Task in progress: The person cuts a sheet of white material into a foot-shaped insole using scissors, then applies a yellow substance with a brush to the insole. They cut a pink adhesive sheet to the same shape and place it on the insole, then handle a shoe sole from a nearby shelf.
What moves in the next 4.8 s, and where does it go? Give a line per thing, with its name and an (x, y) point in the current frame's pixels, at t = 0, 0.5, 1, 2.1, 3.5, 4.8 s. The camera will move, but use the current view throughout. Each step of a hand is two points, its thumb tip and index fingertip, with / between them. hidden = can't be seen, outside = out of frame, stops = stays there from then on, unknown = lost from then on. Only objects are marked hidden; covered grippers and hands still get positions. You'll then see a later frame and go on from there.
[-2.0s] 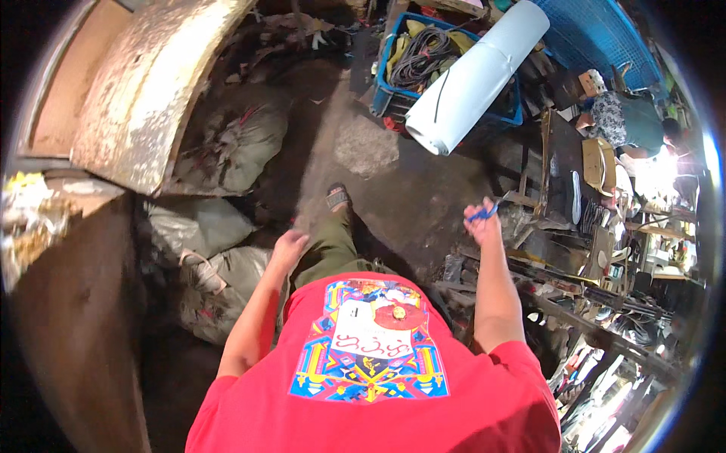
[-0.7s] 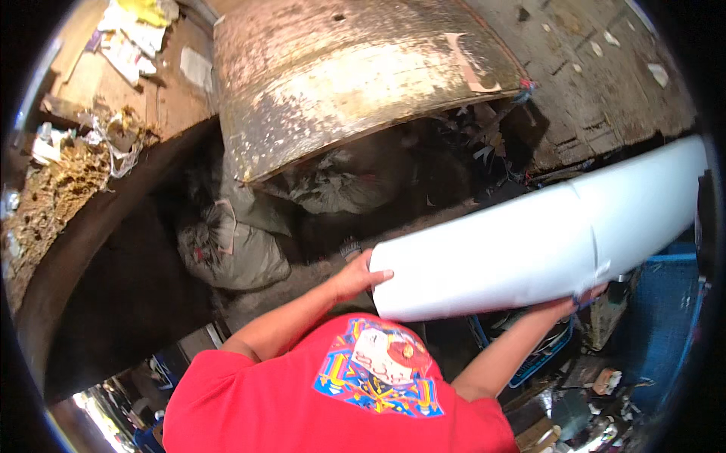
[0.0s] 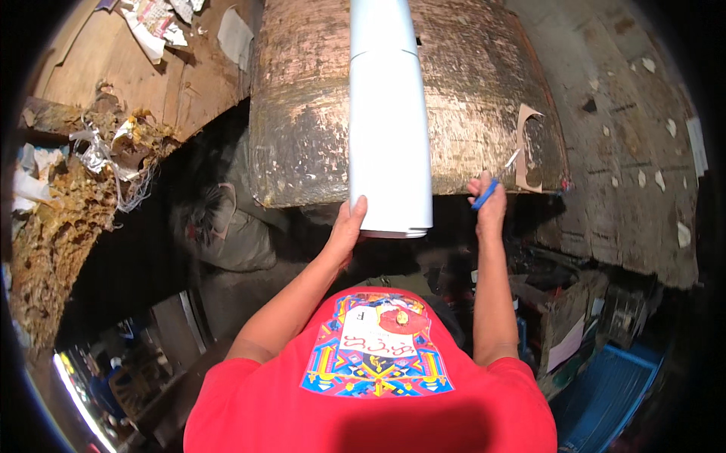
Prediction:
roll of white sheet material: (387, 102) (415, 100) (425, 122) (434, 107) (461, 56) (461, 56)
blue-handled scissors: (492, 185) (467, 156) (472, 253) (456, 201) (460, 79) (498, 129)
thin tie string: (383, 50) (405, 41) hidden (426, 41) (431, 41) (457, 46)
left hand: (360, 201)/(366, 201) (412, 183)/(391, 186) (402, 215)/(392, 185) (350, 174)/(346, 176) (399, 42)/(403, 39) (386, 137)/(354, 109)
right hand: (482, 174)/(478, 180) (454, 158)/(464, 169) (464, 270)/(469, 268) (454, 208)/(449, 223) (465, 80)/(449, 98) (490, 127)/(478, 141)

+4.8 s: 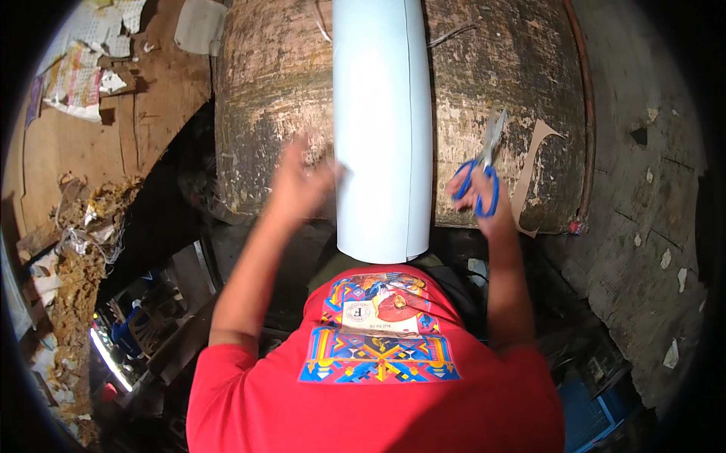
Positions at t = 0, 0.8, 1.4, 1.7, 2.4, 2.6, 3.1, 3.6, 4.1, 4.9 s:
roll of white sheet material: (382, 113) (305, 214) (329, 164) (305, 193) (298, 197) (300, 201) (332, 186) (324, 190) (316, 191) (346, 181)
blue-handled scissors: (485, 164) (426, 204) (354, 263) (340, 269) (455, 198) (462, 207) (365, 262) (372, 252) (372, 254) (380, 231)
left hand: (332, 165)/(302, 125) (367, 243)/(359, 217) (296, 208)/(304, 204) (294, 212)/(299, 205) (297, 211)/(304, 209) (294, 211)/(304, 211) (321, 219)/(329, 218) (317, 222)/(324, 220) (314, 225)/(322, 224) (462, 254)/(466, 204)
right hand: (472, 163)/(455, 175) (393, 204)/(409, 205) (342, 269)/(352, 277) (328, 277)/(338, 278) (437, 202)/(429, 190) (450, 210)/(435, 194) (357, 267)/(358, 275) (364, 254)/(364, 262) (364, 257)/(367, 265) (375, 259)/(380, 249)

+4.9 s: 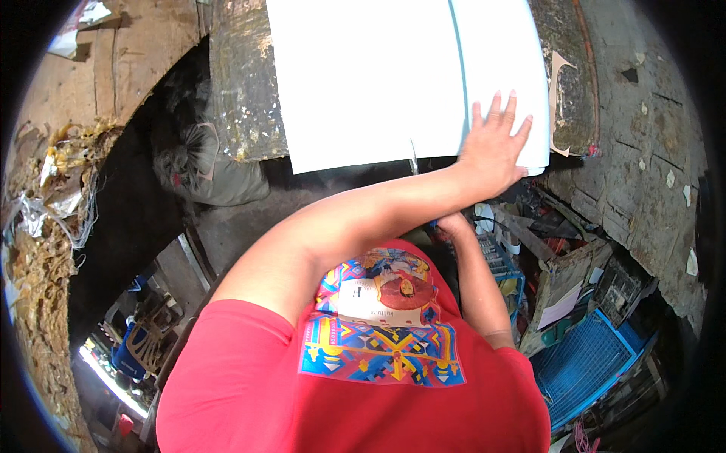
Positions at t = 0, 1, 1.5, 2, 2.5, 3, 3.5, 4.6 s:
roll of white sheet material: (420, 79) (437, 76) (435, 78) (432, 67) (430, 58) (430, 49) (433, 43) (434, 20)
blue-handled scissors: (415, 164) (424, 179) (425, 168) (424, 142) (420, 112) (418, 89) (410, 51) (421, 24)
left hand: (523, 167)/(522, 115) (366, 150)/(369, 152) (375, 155)/(380, 156) (372, 157)/(378, 159) (371, 158)/(378, 160) (368, 161)/(374, 162) (366, 163)/(372, 166) (383, 167)/(380, 163)
right hand: (417, 195)/(416, 186) (419, 186)/(415, 201) (418, 170)/(415, 190) (419, 143)/(414, 162) (415, 111)/(409, 133) (410, 81)/(403, 105) (406, 48)/(403, 77) (423, 26)/(449, 33)

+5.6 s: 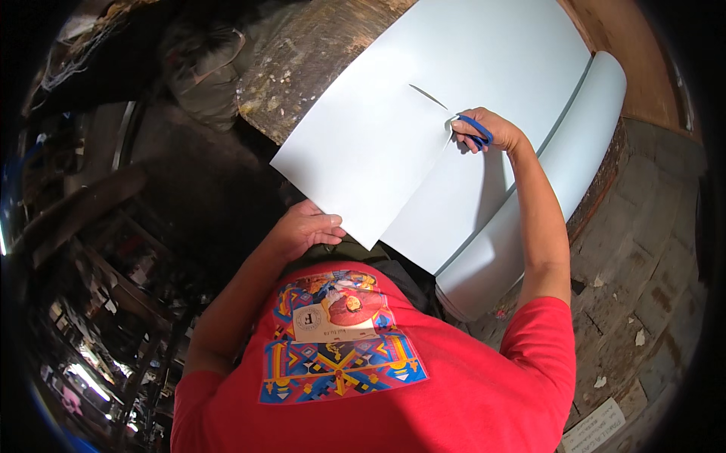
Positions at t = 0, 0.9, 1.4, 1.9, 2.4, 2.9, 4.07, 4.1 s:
roll of white sheet material: (482, 125) (516, 118) (516, 118) (516, 118) (516, 118) (516, 118) hidden hidden
blue-handled scissors: (454, 116) (415, 80) (415, 73) (275, 172) (298, 211) (199, 104) hidden hidden
rectangular white sheet piece: hidden (360, 152) (326, 147) (232, 186) (130, 216) (104, 154) (54, 114) (53, 110)
left hand: (336, 218)/(340, 211) (325, 217)/(332, 209) (294, 207)/(298, 200) (186, 197)/(189, 196) (117, 211)/(120, 216) (89, 160)/(87, 161) (48, 111)/(53, 116) (47, 107)/(53, 112)
right hand: (448, 119)/(464, 139) (406, 88)/(429, 107) (407, 77)/(409, 99) (260, 189)/(265, 200) (276, 198)/(287, 210) (185, 117)/(193, 119) (90, 96)/(98, 97) (91, 96)/(98, 97)

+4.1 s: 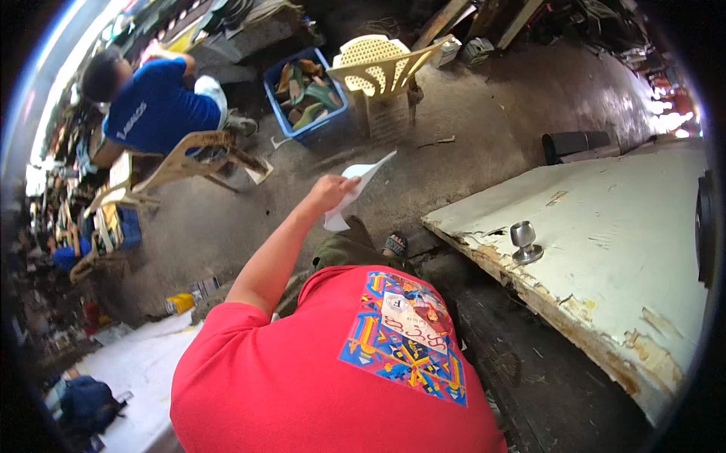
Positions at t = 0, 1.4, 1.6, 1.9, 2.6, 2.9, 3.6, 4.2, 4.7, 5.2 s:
blue-handled scissors: hidden (533, 96) (532, 76) (536, 56) outside outside outside stops
rectangular white sheet piece: (353, 188) outside outside outside outside outside stops
cream plastic chair: (378, 70) (378, 70) (378, 70) (378, 70) (378, 70) (378, 70) (378, 70) (378, 70) (393, 63) hidden
left hand: (356, 179)/(350, 191) outside outside outside outside outside/(362, 4) (403, 94)/(402, 105) (342, 19)/(342, 19) (385, 66)/(381, 69) (396, 72)/(399, 78)
right hand: (445, 284)/(451, 296) (525, 101)/(535, 112) (528, 84)/(539, 93) (532, 63)/(545, 72) outside outside (441, 17)/(445, 19) (423, 14)/(429, 19) (430, 24)/(435, 29) (422, 21)/(433, 25)

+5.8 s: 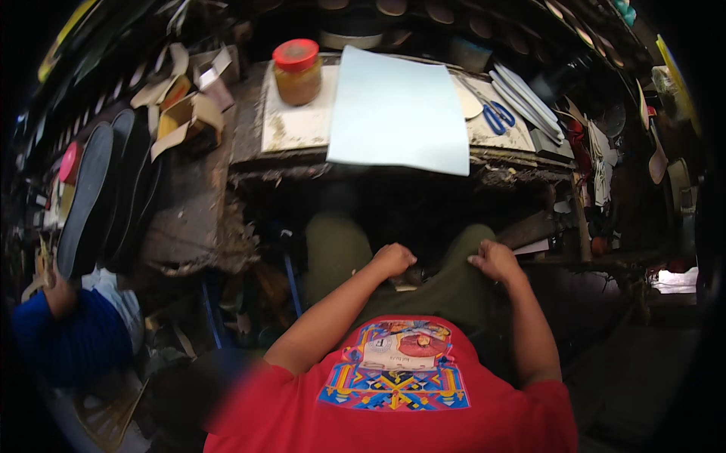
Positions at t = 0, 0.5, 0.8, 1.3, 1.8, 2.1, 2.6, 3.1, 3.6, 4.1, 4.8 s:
cream plastic chair: hidden hidden hidden hidden hidden hidden (420, 270) (420, 270) (420, 270) (420, 270) (408, 295)
left hand: (415, 260)/(412, 260) (406, 251)/(404, 239) (411, 256)/(411, 246) (396, 277)/(398, 268) (370, 275)/(371, 264) (333, 273)/(338, 256) unknown
right hand: (471, 260)/(483, 256) (450, 255)/(456, 255) (486, 229)/(492, 225) (479, 277)/(486, 278) (481, 264)/(485, 267) (505, 218)/(504, 222) (507, 201)/(510, 202) (507, 203)/(511, 204) (517, 213)/(519, 212) (489, 218)/(491, 222) (454, 304)/(453, 306)

